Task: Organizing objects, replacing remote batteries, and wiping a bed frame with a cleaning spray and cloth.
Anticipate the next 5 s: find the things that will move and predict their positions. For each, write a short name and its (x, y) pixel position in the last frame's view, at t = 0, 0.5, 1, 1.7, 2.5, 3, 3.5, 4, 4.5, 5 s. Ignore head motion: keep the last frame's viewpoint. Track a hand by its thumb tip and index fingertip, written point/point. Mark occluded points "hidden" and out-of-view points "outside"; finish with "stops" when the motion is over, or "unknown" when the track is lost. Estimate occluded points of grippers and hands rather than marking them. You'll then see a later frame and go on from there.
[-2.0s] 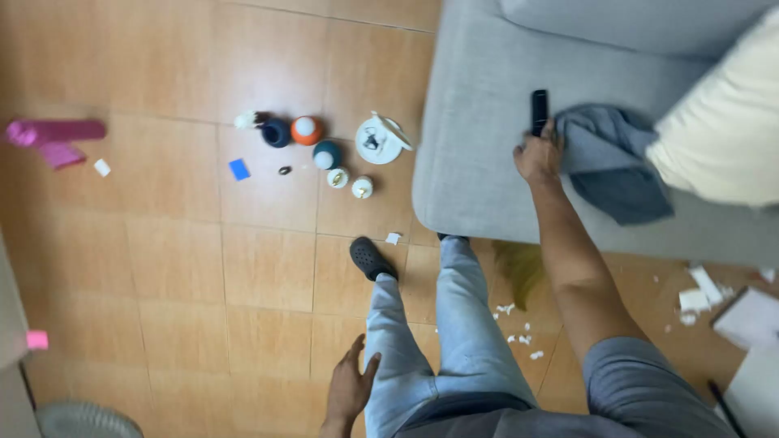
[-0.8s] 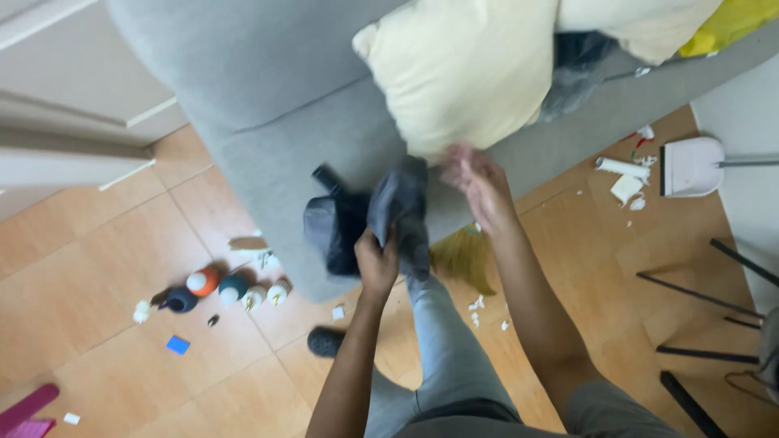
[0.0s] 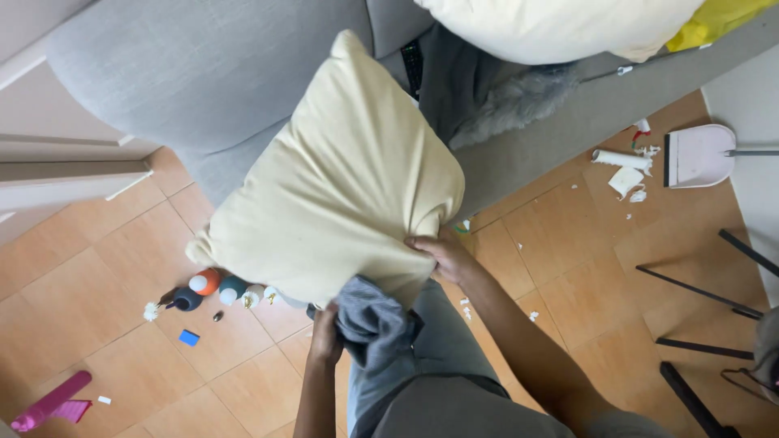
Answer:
blue-gray cloth: (375, 322) (377, 349) (471, 355) (524, 224) (519, 152) stops
cream pillow: (341, 189) (303, 277) (488, 177) (547, 86) stops
cream pillow: (536, 27) (521, 129) (492, 170) (461, 214) stops
white remote: hidden (396, 129) (396, 129) (396, 129) (349, 153) (287, 247) (287, 247) (312, 247) outside outside
black remote with colored buttons: (413, 67) (413, 67) (413, 67) (413, 67) (413, 67) (394, 118) (368, 204) (356, 217) stops
left hand: (326, 298)/(343, 288) (323, 330)/(331, 326) (434, 289)/(436, 274) (539, 204)/(540, 192) (349, 333)/(346, 323) (353, 329)/(351, 320) (360, 325)/(356, 318) (356, 357)/(351, 349) (292, 402)/(285, 380) outside
right hand: (415, 239)/(407, 224) (489, 163)/(471, 176) (605, 172)/(595, 165) (540, 243)/(538, 190) (376, 170)/(388, 139) (387, 157)/(400, 129) (374, 230)/(382, 210) (353, 239)/(361, 214) (296, 359)/(284, 359) outside

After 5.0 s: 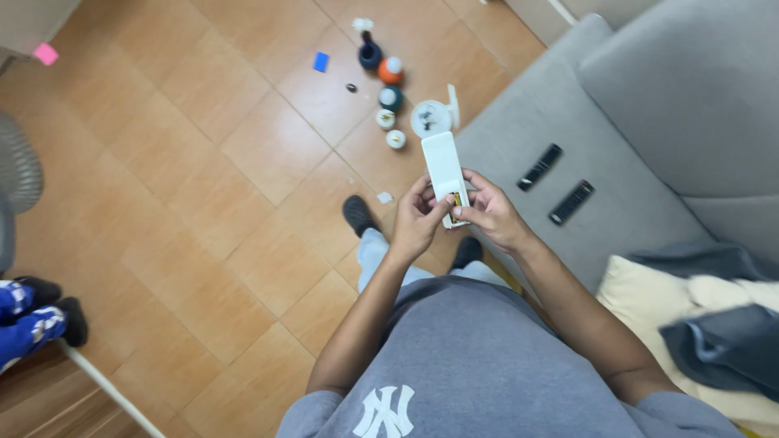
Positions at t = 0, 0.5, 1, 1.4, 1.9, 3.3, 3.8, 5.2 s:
white remote: (446, 179) (235, 106) (207, 4) outside outside outside outside outside
left hand: (450, 197)/(448, 174) (324, 153)/(322, 135) (294, 76)/(289, 62) outside outside outside outside outside
right hand: (455, 209)/(446, 170) (325, 161)/(321, 132) (301, 89)/(292, 69) outside outside (274, 26)/(268, 12) (273, 22)/(272, 16) outside

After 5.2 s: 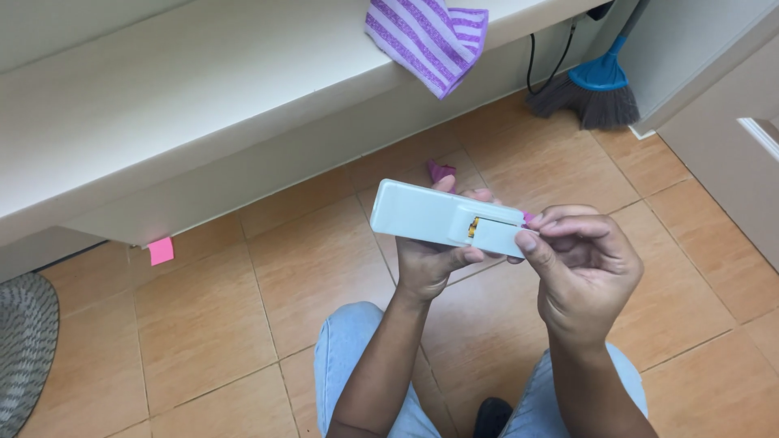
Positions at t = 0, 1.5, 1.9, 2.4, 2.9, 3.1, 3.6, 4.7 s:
white remote: (448, 220) (449, 212) (457, 213) (434, 216) (463, 222) (479, 222) (493, 222) (496, 228)
white battery cover: (499, 236) (530, 264) (507, 244) (522, 227) (529, 246) (515, 261) (513, 269) (498, 273)
left hand: (478, 254)/(450, 178) (471, 243)/(466, 190) (489, 237)/(475, 197) (436, 221)/(452, 199) (438, 221)/(483, 211) (447, 218)/(499, 211) (470, 219)/(514, 213) (472, 237)/(511, 231)
right hand: (525, 234)/(547, 232) (533, 230)/(541, 224) (520, 220)/(532, 213) (530, 231)/(517, 199) (540, 248)/(533, 212) (527, 265)/(527, 228) (522, 279)/(524, 248) (503, 283)/(508, 248)

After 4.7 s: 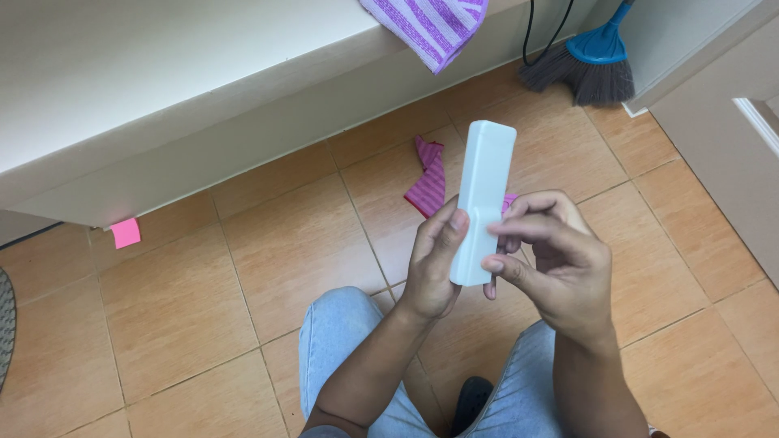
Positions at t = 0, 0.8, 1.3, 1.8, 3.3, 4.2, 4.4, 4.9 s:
white remote: (482, 202) (449, 185) (441, 184) (428, 179) (441, 225) (342, 183) (341, 177) (339, 186)
white battery cover: (480, 255) (461, 232) (454, 232) (448, 226) (466, 261) (416, 236) (441, 204) (420, 210)
left hand: (454, 213)/(498, 205) (427, 192)/(475, 157) (411, 197)/(462, 158) (409, 201)/(453, 156) (382, 219)/(468, 196) (278, 179)/(332, 138) (274, 172)/(328, 135) (271, 189)/(319, 147)
right hand: (485, 266)/(494, 226) (449, 273)/(465, 219) (442, 273)/(456, 225) (453, 241)/(456, 211) (466, 271)/(460, 232) (415, 224)/(411, 195) (442, 199)/(433, 166) (426, 206)/(430, 188)

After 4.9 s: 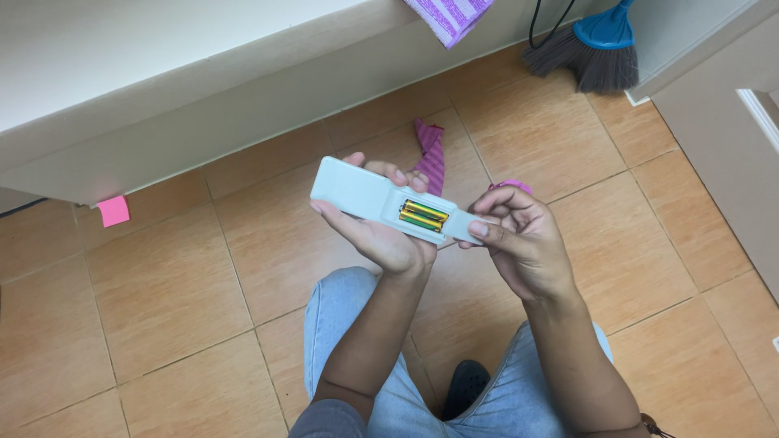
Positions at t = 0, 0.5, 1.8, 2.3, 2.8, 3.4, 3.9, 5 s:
white remote: (383, 201) (402, 215) (393, 189) (426, 205) (427, 208) (512, 227) outside hidden
white battery cover: (470, 227) (455, 232) (479, 233) (463, 241) (454, 236) (527, 270) outside hidden
left hand: (311, 203)/(363, 158) (337, 238)/(391, 176) (334, 168)/(389, 147) (371, 190)/(434, 160) (389, 206)/(440, 171) (532, 251)/(531, 212) outside outside
right hand: (477, 224)/(481, 205) (462, 232)/(476, 217) (481, 234)/(476, 204) (469, 244)/(481, 220) (461, 232)/(473, 210) (539, 272)/(538, 254) outside unknown

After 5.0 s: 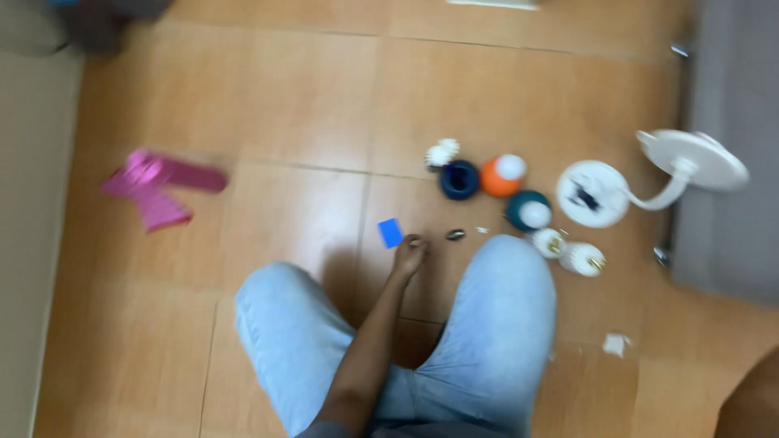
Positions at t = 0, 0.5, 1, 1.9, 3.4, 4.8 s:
purple and white striped cloth: hidden hidden hidden (212, 294) (316, 330) outside
pink striped cloth: (152, 206) (152, 206) (152, 206) (179, 249) (355, 309) (226, 425)
pink water bottle: (174, 173) (174, 173) (174, 173) (174, 173) (458, 253) (389, 237)
left hand: (427, 239)/(424, 234) (325, 207)/(326, 205) unknown

